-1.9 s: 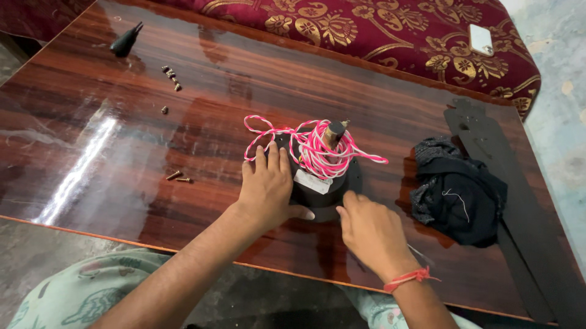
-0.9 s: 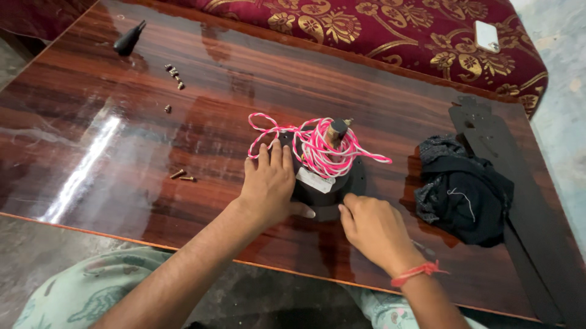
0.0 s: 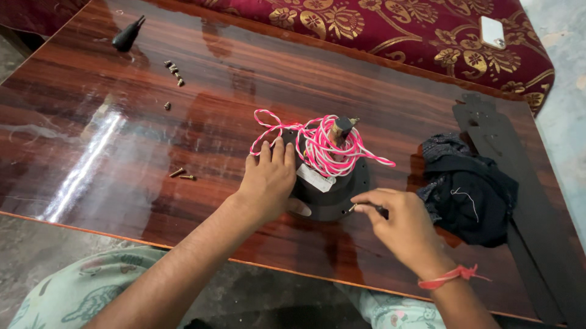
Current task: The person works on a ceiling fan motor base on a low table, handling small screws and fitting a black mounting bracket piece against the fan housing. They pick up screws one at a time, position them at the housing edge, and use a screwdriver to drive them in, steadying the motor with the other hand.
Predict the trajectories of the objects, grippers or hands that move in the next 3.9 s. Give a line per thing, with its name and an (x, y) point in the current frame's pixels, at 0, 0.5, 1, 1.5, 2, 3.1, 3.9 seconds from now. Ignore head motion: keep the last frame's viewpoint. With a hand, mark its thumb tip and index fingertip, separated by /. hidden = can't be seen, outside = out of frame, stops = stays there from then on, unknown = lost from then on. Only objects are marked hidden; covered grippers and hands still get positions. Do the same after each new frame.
black-handled screwdriver: (394, 218) (390, 218) (390, 217) (394, 217) (389, 239) (399, 200) (397, 184)
black fan motor with pink-white cord: (325, 174) (326, 173) (326, 173) (324, 172) (316, 167) stops
left hand: (305, 214)/(286, 142) (310, 215)/(286, 144) (311, 216)/(286, 144) (309, 216)/(282, 141) (304, 209)/(271, 134) (317, 226)/(270, 137) (335, 219)/(334, 203)
right hand: (359, 207)/(355, 200) (357, 212)/(350, 205) (357, 213)/(349, 208) (350, 218)/(352, 199) (356, 204)/(351, 206) (407, 173)/(402, 165) (400, 174)/(415, 154)

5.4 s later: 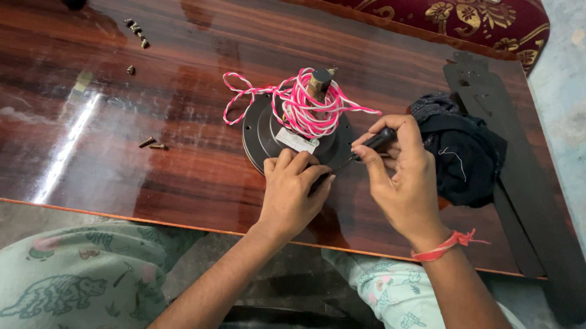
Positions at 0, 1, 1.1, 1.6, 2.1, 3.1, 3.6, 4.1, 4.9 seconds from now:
black-handled screwdriver: (366, 148) (368, 160) (367, 160) (364, 167) (365, 171) (360, 170) (356, 171) (354, 173) (369, 178)
black fan motor with pink-white cord: (299, 130) (302, 136) (303, 136) (304, 139) (303, 140) (299, 140) (296, 140) (296, 141) (304, 147)
left hand: (329, 182)/(328, 172) (333, 189)/(331, 177) (334, 189)/(331, 179) (338, 189)/(335, 180) (337, 192)/(335, 181) (332, 192)/(331, 180) (329, 192)/(329, 181) (328, 195)/(327, 182) (336, 200)/(333, 189)
right hand: (360, 147)/(375, 132) (357, 160)/(362, 141) (359, 163)/(360, 142) (355, 171)/(355, 156) (358, 169)/(358, 154) (361, 175)/(354, 156) (360, 174)/(351, 157) (355, 178)/(355, 163) (363, 179)/(368, 167)

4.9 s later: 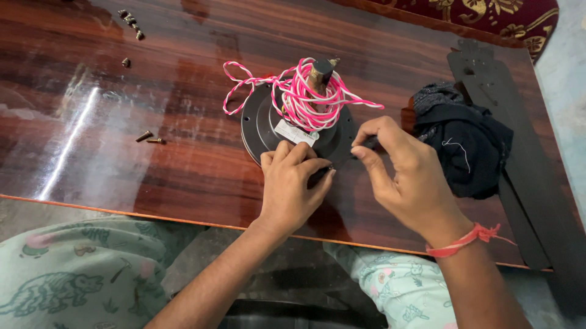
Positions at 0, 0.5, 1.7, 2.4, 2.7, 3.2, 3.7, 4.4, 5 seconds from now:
left hand: (331, 175)/(328, 164) (333, 176)/(332, 167) (336, 179)/(335, 168) (336, 180)/(336, 168) (336, 179)/(336, 168) (339, 183)/(337, 165) (333, 184)/(332, 168) (334, 183)/(333, 168) (323, 189)/(333, 167)
right hand: (356, 148)/(361, 136) (365, 148)/(366, 144) (355, 159)/(359, 144) (355, 156)/(356, 134) (354, 162)/(347, 127) (365, 158)/(353, 132) (358, 151)/(354, 125) (354, 157)/(348, 131) (351, 158)/(348, 135)

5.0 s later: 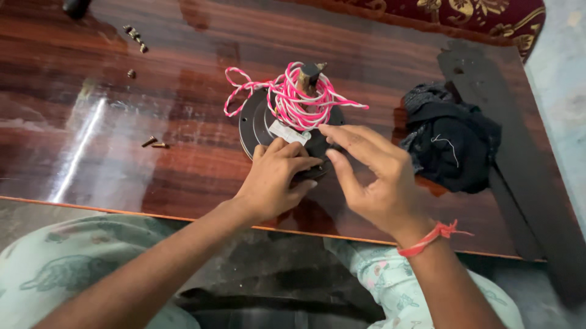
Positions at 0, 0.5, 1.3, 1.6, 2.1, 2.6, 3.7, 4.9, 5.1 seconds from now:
small brass screw: (320, 168) (321, 168) (319, 168) (314, 162) (313, 163) (312, 164) (310, 165) (304, 165) (299, 166)
left hand: (311, 187)/(320, 164) (326, 182)/(319, 165) (320, 180)/(321, 164) (275, 180)/(259, 111) (285, 191)/(256, 98) (290, 190)/(260, 98) (287, 190)/(259, 99) (289, 189)/(273, 102) (284, 187)/(273, 108)
right hand: (330, 153)/(326, 129) (334, 157)/(330, 129) (340, 148)/(342, 126) (334, 151)/(324, 121) (341, 151)/(334, 120) (334, 153)/(326, 128) (329, 139)/(335, 130) (328, 152)/(329, 140) (328, 151)/(333, 143)

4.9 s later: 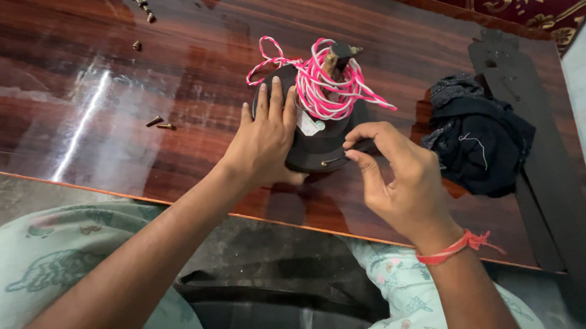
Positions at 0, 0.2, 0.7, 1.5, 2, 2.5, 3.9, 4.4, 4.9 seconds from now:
black-handled screwdriver: (357, 150) (355, 149) (360, 145) (349, 147) (346, 144) (345, 143) (348, 142) (349, 148) (363, 146)
left hand: (300, 183)/(289, 89) (295, 180)/(289, 95) (298, 156)/(286, 183) (297, 149)/(299, 167) (299, 149)/(299, 169) (302, 150)/(301, 168) (306, 150)/(303, 171) (303, 150)/(301, 169) (311, 153)/(311, 167)
right hand: (352, 150)/(354, 137) (352, 149)/(359, 140) (359, 142)/(367, 134) (342, 148)/(358, 138) (330, 142)/(345, 133) (338, 145)/(339, 123) (335, 143)/(343, 126) (353, 144)/(353, 137) (362, 142)/(365, 135)

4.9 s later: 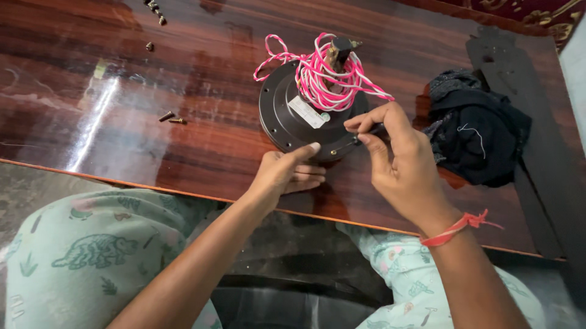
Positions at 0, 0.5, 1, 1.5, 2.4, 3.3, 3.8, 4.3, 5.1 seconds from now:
black-handled screwdriver: (364, 135) (379, 128) (372, 132) (369, 141) (376, 147) (385, 142) (384, 143) (378, 145) (376, 153)
black fan motor with pink-white cord: (315, 103) (315, 104) (317, 105) (320, 108) (327, 112) stops
small brass screw: (333, 152) (340, 149) (342, 150) (345, 151) (350, 155) (353, 150) (353, 150) (350, 154) (347, 157)
left hand: (313, 147)/(313, 162) (324, 147)/(325, 163) (325, 147)/(326, 163) (328, 148)/(329, 165) (332, 152)/(335, 167) (338, 150)/(339, 166) (338, 150)/(338, 165) (336, 152)/(335, 169) (331, 153)/(332, 166)
right hand: (363, 131)/(366, 124) (381, 114)/(395, 107) (369, 123)/(384, 117) (366, 150)/(373, 142) (371, 148)/(392, 150) (384, 143)/(406, 151) (382, 144)/(404, 152) (398, 161)/(389, 148) (375, 158)/(395, 157)

